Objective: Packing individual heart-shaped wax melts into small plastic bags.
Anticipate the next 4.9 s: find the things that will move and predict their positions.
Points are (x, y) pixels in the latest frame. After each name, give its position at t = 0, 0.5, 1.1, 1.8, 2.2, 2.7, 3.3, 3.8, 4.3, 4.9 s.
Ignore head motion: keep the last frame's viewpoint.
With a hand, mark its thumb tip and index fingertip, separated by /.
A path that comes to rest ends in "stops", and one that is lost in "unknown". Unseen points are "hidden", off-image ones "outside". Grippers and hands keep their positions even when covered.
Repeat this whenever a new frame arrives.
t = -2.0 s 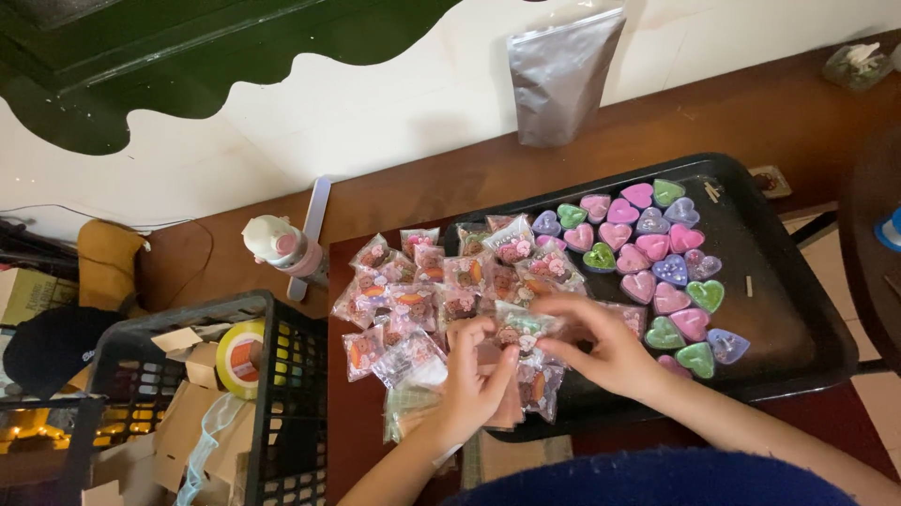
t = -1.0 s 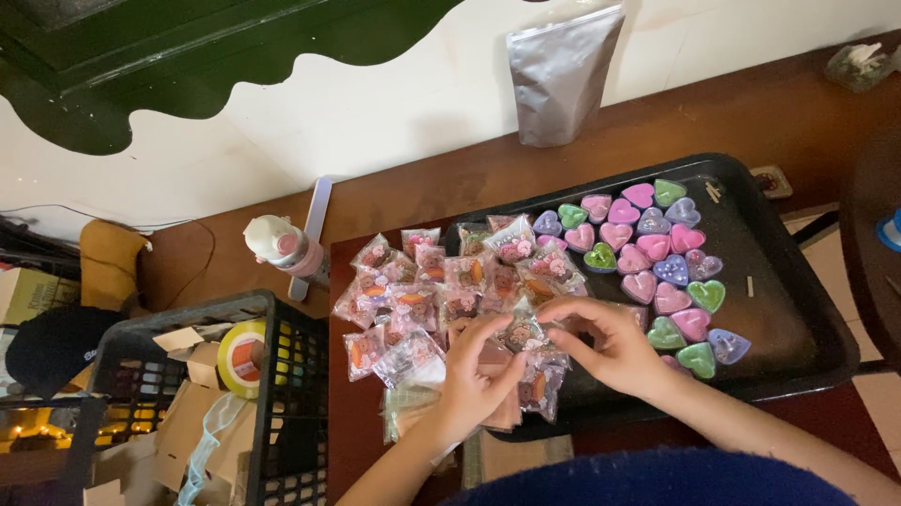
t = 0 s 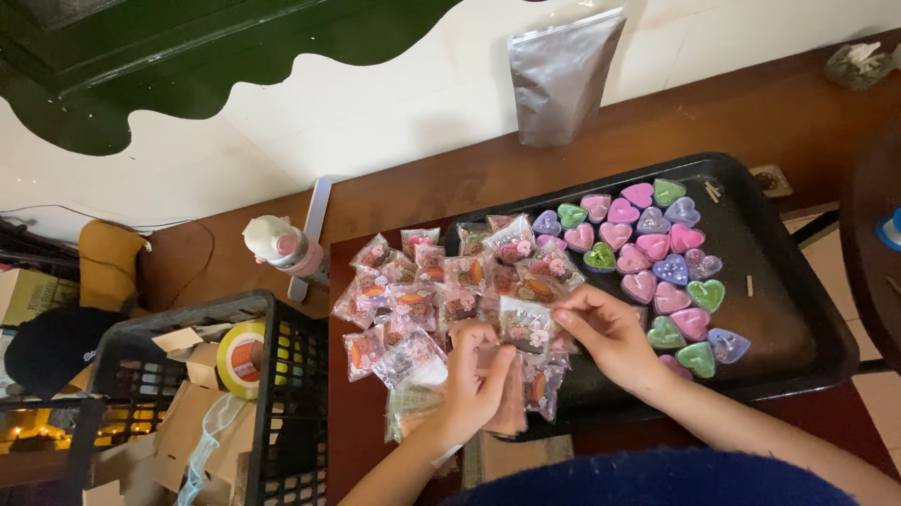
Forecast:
left hand: (508, 349)/(494, 342) (511, 351)/(497, 336) (502, 348)/(495, 330) (504, 345)/(492, 341) (513, 351)/(500, 328) (499, 340)/(497, 331) (530, 363)/(508, 321) (523, 358)/(489, 308) (510, 346)/(506, 337) (516, 357)/(507, 350)
right hand: (563, 318)/(558, 318) (550, 340)/(548, 310) (549, 337)/(547, 327) (547, 345)/(540, 306) (546, 354)/(531, 307) (546, 354)/(538, 321) (544, 353)/(531, 295) (547, 344)/(537, 308) (539, 360)/(529, 320) (537, 363)/(533, 326)

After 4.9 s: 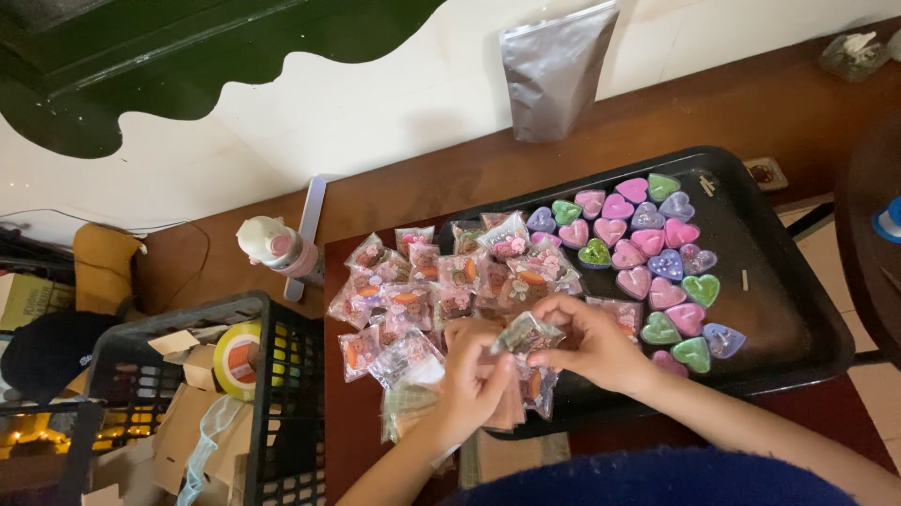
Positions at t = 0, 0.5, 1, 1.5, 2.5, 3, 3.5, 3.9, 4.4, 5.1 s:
clear printed bag with pale green wax heart: (524, 336) (513, 332) (514, 336) (518, 330) (515, 335) (519, 327) (525, 328) (520, 336) (521, 323) (517, 358)
stack of empty pink plastic bags: (505, 401) (504, 398) (505, 398) (503, 400) (503, 401) (502, 401) (504, 401) (504, 401) (489, 402) (488, 418)
left hand: (512, 354)/(503, 348) (500, 345)/(498, 341) (500, 352)/(497, 339) (511, 356)/(491, 339) (518, 359)/(496, 324) (510, 348)/(493, 319) (518, 350)/(493, 311) (517, 348)/(507, 326) (496, 343)/(488, 330) (489, 352)/(493, 339)
right hand: (534, 360)/(529, 324) (540, 335)/(523, 308) (542, 338)/(533, 331) (544, 336)/(545, 329) (540, 347)/(548, 349) (549, 330)/(541, 322) (547, 334)/(542, 324) (542, 343)/(537, 334) (549, 319)/(551, 312) (537, 331)/(527, 329)

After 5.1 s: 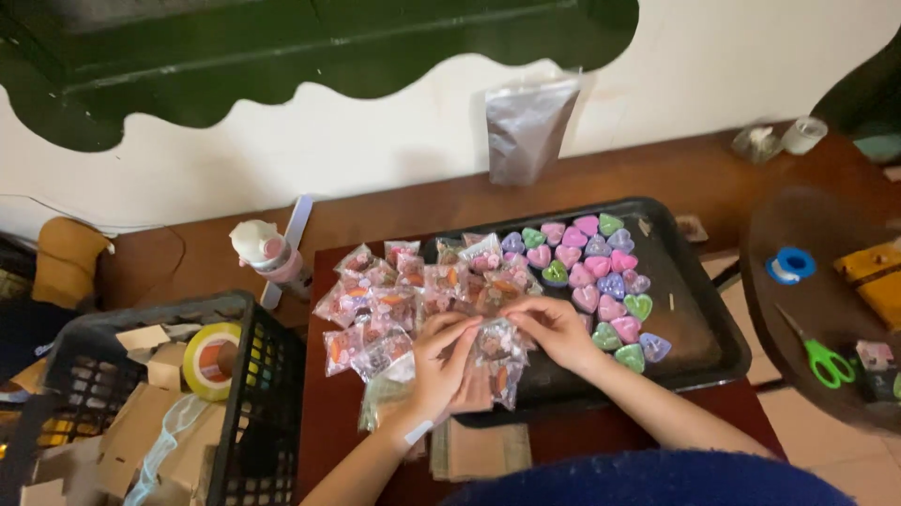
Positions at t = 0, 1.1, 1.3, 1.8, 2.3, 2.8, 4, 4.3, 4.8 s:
clear printed bag with pale green wax heart: (497, 340) (465, 305) stops
small pink-backed plastic bag: hidden hidden hidden hidden hidden (474, 352) (526, 336) (546, 318) (499, 332)
stack of empty pink plastic bags: (473, 389) (467, 392) (468, 387) (468, 374) (469, 371) (462, 362) (484, 382) stops
left hand: (474, 332)/(478, 320) (496, 367)/(502, 356) (476, 380)/(470, 358) (447, 401)/(457, 363) (444, 407)/(464, 367) (516, 412)/(514, 401) (511, 364)/(515, 369) (493, 346)/(489, 313) (495, 363)/(505, 368)
right hand: (513, 317)/(505, 316) (498, 307)/(497, 296) (486, 406)/(473, 377) (481, 389)/(475, 354) (482, 411)/(474, 361) (506, 360)/(505, 355) (541, 314)/(536, 307) (573, 314)/(567, 303) (512, 382)/(510, 361)

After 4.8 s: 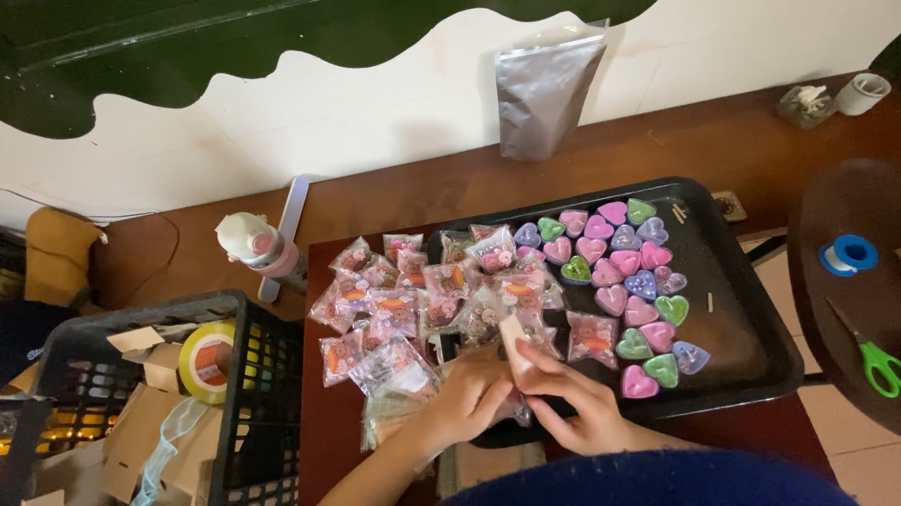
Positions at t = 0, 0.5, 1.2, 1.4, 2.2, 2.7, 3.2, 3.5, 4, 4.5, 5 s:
green wax heart in lavender cup: (576, 270) (575, 267) (587, 354) (555, 421) (530, 356) (529, 360) (519, 356) (520, 357) (508, 354) (508, 353) hidden
small pink-backed plastic bag: (517, 347) (531, 363) (519, 375) (522, 377) (518, 379) (517, 382) (511, 376) (515, 371) (504, 368) (513, 366) (519, 371)
left hand: (512, 383)/(522, 385) (513, 371)/(508, 367) (511, 365)/(515, 358) (506, 367)/(519, 352) (524, 381)/(511, 368) (522, 380)/(514, 357) (516, 372)/(509, 342) (514, 374)/(513, 340) (498, 361)/(500, 338) (496, 357)/(503, 329) (491, 356)/(486, 355)
right hand: (530, 402)/(528, 381) (568, 307)/(571, 279) (599, 361)/(568, 332) (572, 444)/(548, 425) (537, 362)/(530, 334) (538, 364)/(531, 343) (536, 358)/(517, 345) (546, 349)/(553, 317) (559, 318)/(552, 306) (533, 354)/(532, 344) (539, 349)/(540, 341)

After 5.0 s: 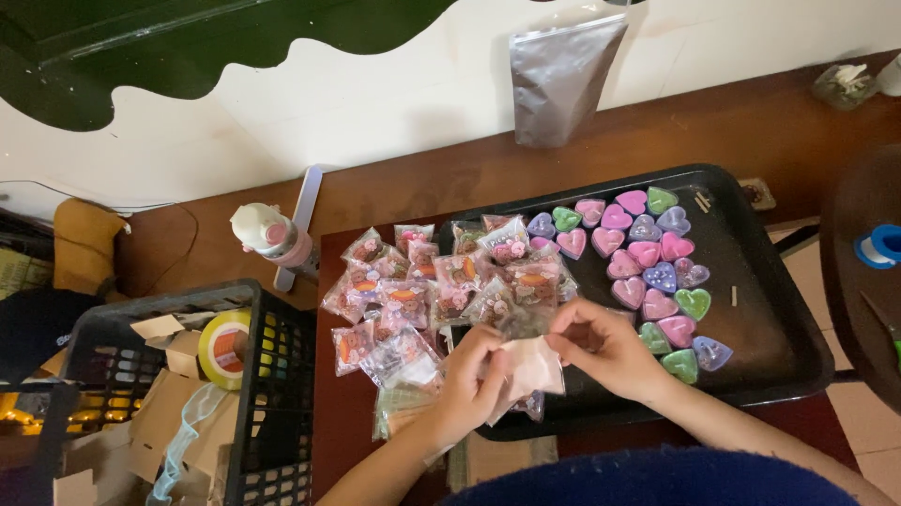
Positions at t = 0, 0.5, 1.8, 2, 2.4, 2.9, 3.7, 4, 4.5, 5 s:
small pink-backed plastic bag: (534, 367) (538, 370) (543, 361) (544, 358) (541, 351) (524, 338) (538, 335) (531, 332) (526, 340) (529, 333)
left hand: (504, 352)/(499, 350) (503, 350)/(500, 348) (504, 348)/(508, 341) (501, 351)/(512, 345) (511, 349)/(494, 337) (498, 347)/(486, 330) (531, 381)/(517, 343) (526, 363)/(512, 343) (519, 364)/(502, 343) (511, 357)/(507, 334)
right hand: (555, 345)/(556, 336) (555, 343)/(544, 335) (564, 338)/(553, 338) (567, 331)/(555, 335) (555, 339)/(556, 316) (528, 377)/(533, 321) (550, 347)/(538, 314) (560, 337)/(535, 318) (557, 344)/(553, 327) (557, 336)/(553, 331)

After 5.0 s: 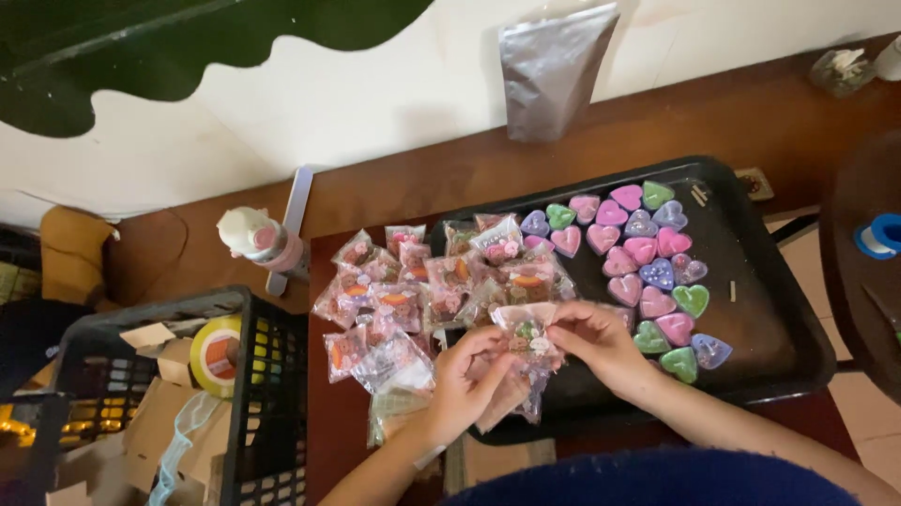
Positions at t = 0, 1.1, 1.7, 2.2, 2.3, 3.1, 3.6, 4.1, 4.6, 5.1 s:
left hand: (507, 356)/(503, 333) (503, 351)/(500, 347) (510, 357)/(497, 364) (512, 356)/(512, 360) (510, 355)/(510, 351) (508, 351)/(496, 358) (529, 368)/(500, 352) (522, 361)/(512, 345) (507, 355)/(485, 324) (506, 352)/(497, 334)
right hand: (554, 335)/(550, 329) (550, 342)/(542, 322) (545, 354)/(540, 330) (546, 345)/(539, 332) (546, 346)/(543, 336) (539, 359)/(525, 313) (547, 343)/(536, 322) (548, 342)/(540, 327) (547, 346)/(541, 333) (553, 339)/(552, 342)

